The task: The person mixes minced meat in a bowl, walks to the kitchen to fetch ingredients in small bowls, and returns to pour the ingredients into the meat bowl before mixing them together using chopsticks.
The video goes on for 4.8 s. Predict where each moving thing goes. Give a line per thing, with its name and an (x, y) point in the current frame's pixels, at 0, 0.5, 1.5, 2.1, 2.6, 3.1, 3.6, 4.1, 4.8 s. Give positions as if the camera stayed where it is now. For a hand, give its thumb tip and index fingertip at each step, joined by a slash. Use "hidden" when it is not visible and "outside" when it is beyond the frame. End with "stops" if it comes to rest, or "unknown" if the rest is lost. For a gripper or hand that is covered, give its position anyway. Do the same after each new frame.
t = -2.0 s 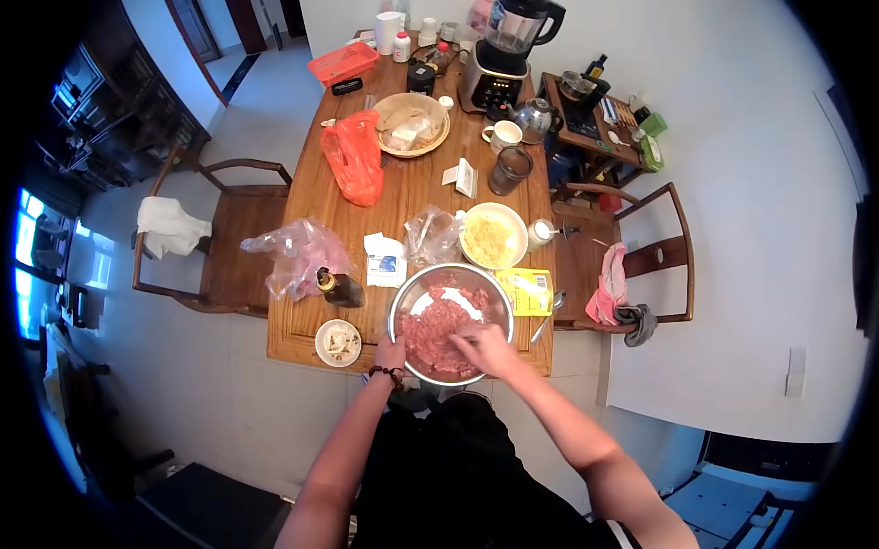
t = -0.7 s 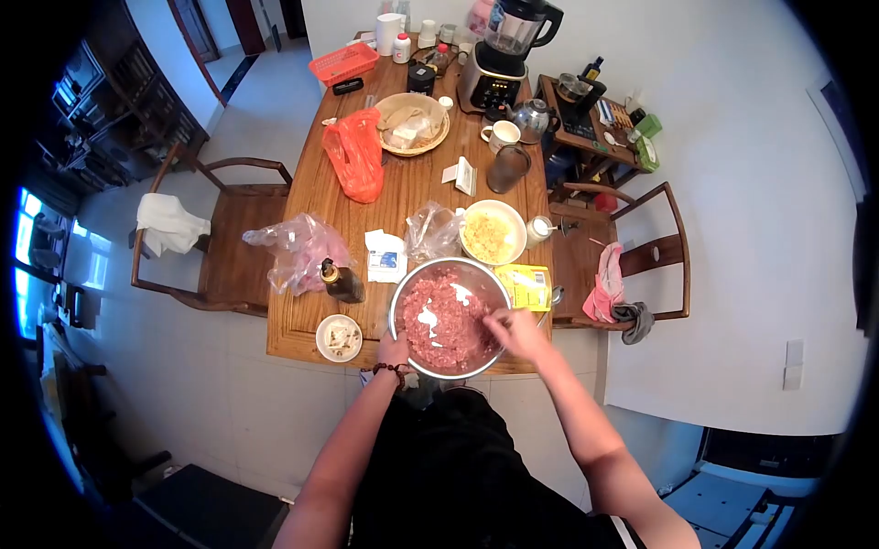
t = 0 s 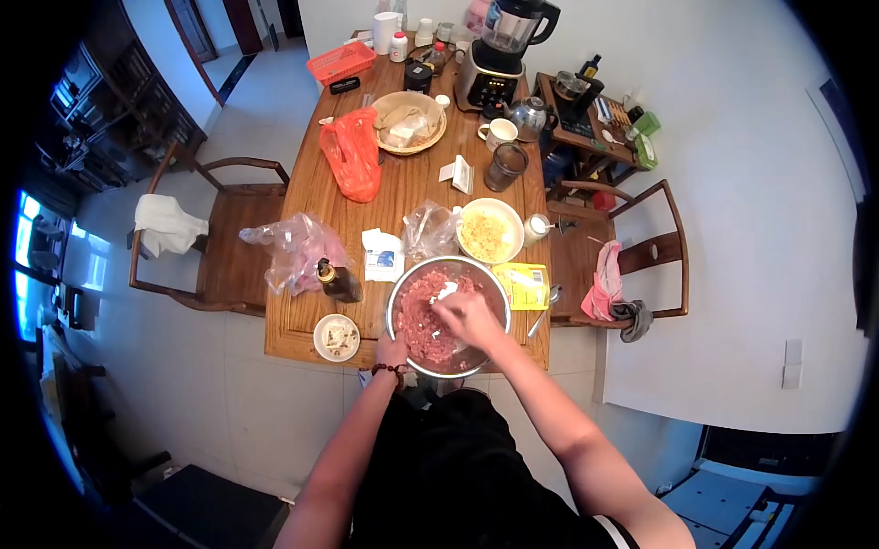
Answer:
pair of dark chopsticks: (445, 305) (433, 313) (447, 322) (437, 307) (438, 318) (437, 325) (444, 338) (493, 355) (505, 338)
left hand: (401, 331)/(401, 329) (400, 331)/(399, 329) (401, 330)/(403, 327) (399, 334)/(401, 328) (398, 334)/(399, 328) (400, 333)/(399, 326) (403, 334)/(402, 329) (422, 346)/(417, 341) (416, 341)/(409, 329)
right hand: (439, 309)/(438, 306) (427, 324)/(427, 321) (438, 324)/(436, 320) (431, 305)/(432, 302) (432, 319)/(433, 317) (432, 332)/(433, 328) (436, 340)/(434, 336) (498, 352)/(500, 353) (504, 345)/(504, 343)

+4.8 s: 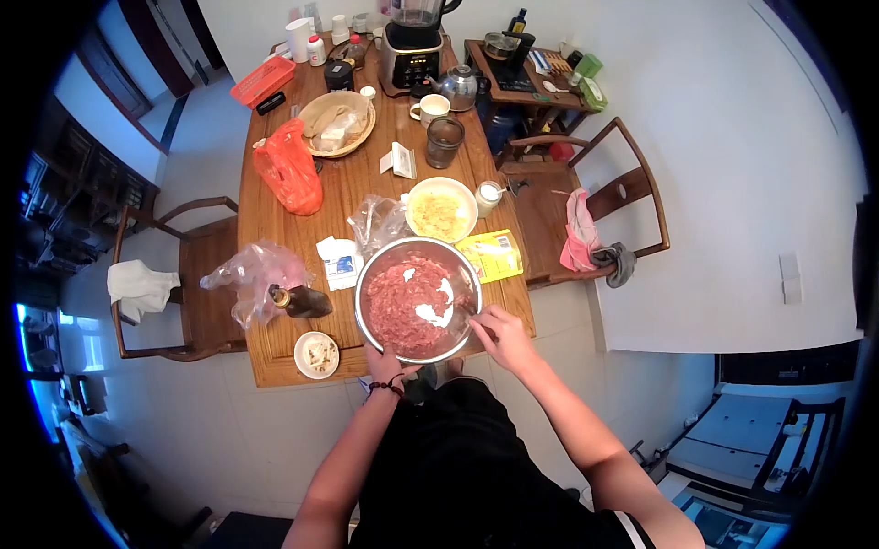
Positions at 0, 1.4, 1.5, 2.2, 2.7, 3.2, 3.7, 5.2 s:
pair of dark chopsticks: (474, 318) (424, 316) (422, 317) (428, 312) stops
small white bowl of sliced aromatics: (317, 354) (317, 354) (318, 354) (337, 342) (367, 314) stops
left hand: (391, 340)/(381, 330) (322, 375)/(316, 375) (316, 372)/(305, 365) (330, 362)/(318, 343) (360, 337)/(341, 306) (366, 336)/(346, 310) (366, 333)/(348, 307) (372, 324)/(349, 304)
right hand: (474, 327)/(474, 324) (436, 349)/(433, 333) (433, 354)/(431, 334) (386, 363)/(377, 319) (382, 334)/(385, 292) (393, 350)/(387, 320) (393, 329)/(393, 299) (389, 325)/(392, 292)

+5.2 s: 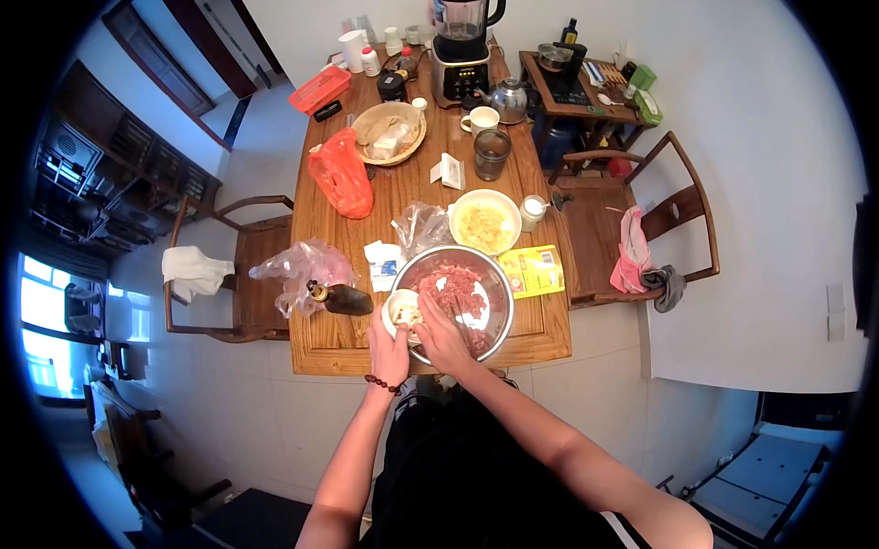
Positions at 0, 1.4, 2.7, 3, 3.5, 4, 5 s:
small white bowl of sliced aromatics: (404, 314) (400, 312) (401, 312) (396, 319) (384, 329) (373, 332) (363, 342)
left hand: (401, 325)/(383, 304) (398, 325)/(376, 303) (400, 324)/(374, 303) (388, 331)/(374, 309) (375, 339)/(376, 323) (371, 342)/(367, 324) (365, 352)/(356, 331)

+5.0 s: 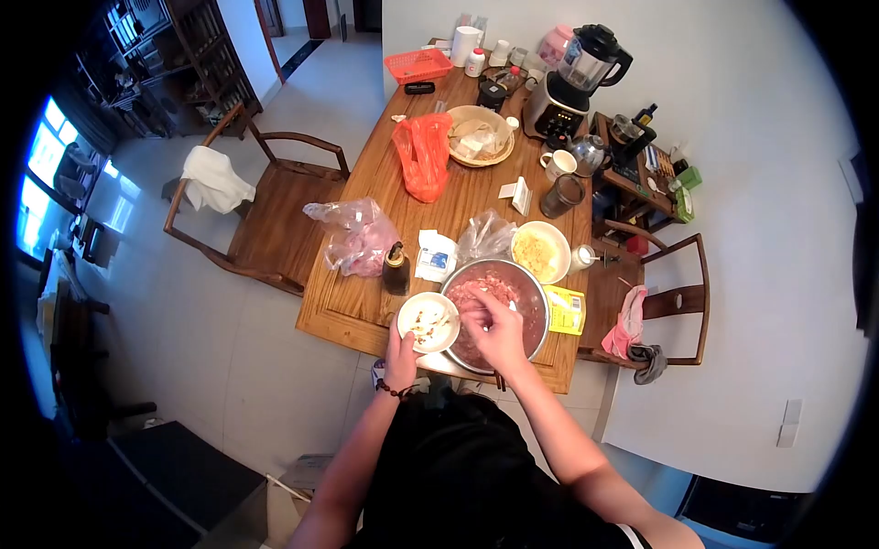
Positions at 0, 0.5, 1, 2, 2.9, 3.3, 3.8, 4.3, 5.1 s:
pair of dark chopsticks: (499, 376) (498, 370) (498, 365) (495, 324) (513, 285) (489, 301) (492, 301) (501, 295) (500, 313)
small white bowl of sliced aromatics: (429, 323) (431, 327) (418, 329) (402, 326) stops
left hand: (409, 332)/(403, 309) (413, 337)/(408, 313) (397, 335)/(398, 320) (389, 328)/(388, 322) (455, 345)/(456, 340) stops
right hand: (467, 316)/(469, 289) (450, 335)/(441, 318) (496, 337)/(491, 324) (500, 353)/(495, 347) (503, 285)/(502, 285) (477, 309)/(476, 306) (483, 304)/(482, 302) (491, 296)/(489, 292) (487, 315)/(485, 312)

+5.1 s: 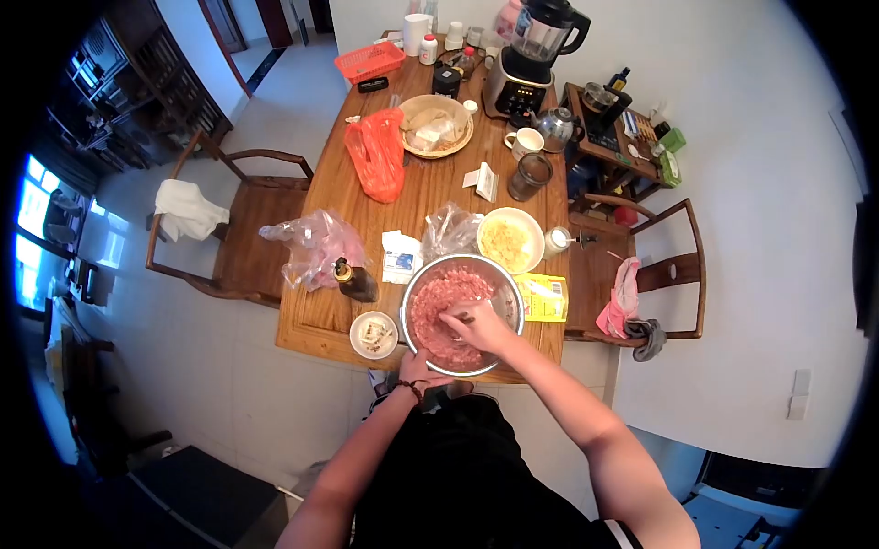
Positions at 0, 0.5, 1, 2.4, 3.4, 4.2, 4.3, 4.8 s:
pair of dark chopsticks: (457, 317) (448, 318) (459, 291) (470, 283) (483, 287) (448, 297) (473, 276) (489, 295)
right hand: (446, 320)/(445, 316) (441, 317)/(441, 316) (451, 285)/(451, 283) (460, 281)/(460, 279) (478, 285)/(477, 284) (435, 295)/(435, 293) (464, 271)/(464, 272) (476, 289)/(477, 291)

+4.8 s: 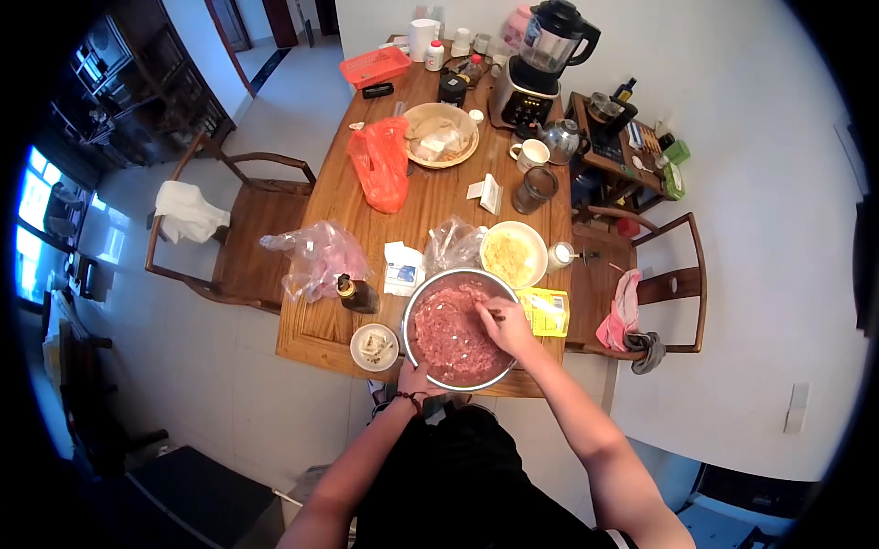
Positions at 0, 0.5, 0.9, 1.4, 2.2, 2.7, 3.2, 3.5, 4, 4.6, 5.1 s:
pair of dark chopsticks: (492, 313) (463, 338) (481, 346) (490, 334) (505, 315) (501, 319) (487, 333) (497, 308) (508, 316) (469, 337) (464, 339)
right hand: (479, 307)/(480, 308) (454, 335)/(454, 335) (471, 346)/(472, 344) (454, 347)/(456, 343) (493, 313)/(493, 312) (487, 316)/(490, 316) (476, 338)/(479, 337) (488, 302)/(488, 302) (497, 311)/(497, 312) (459, 335)/(462, 336) (456, 340)/(460, 341)

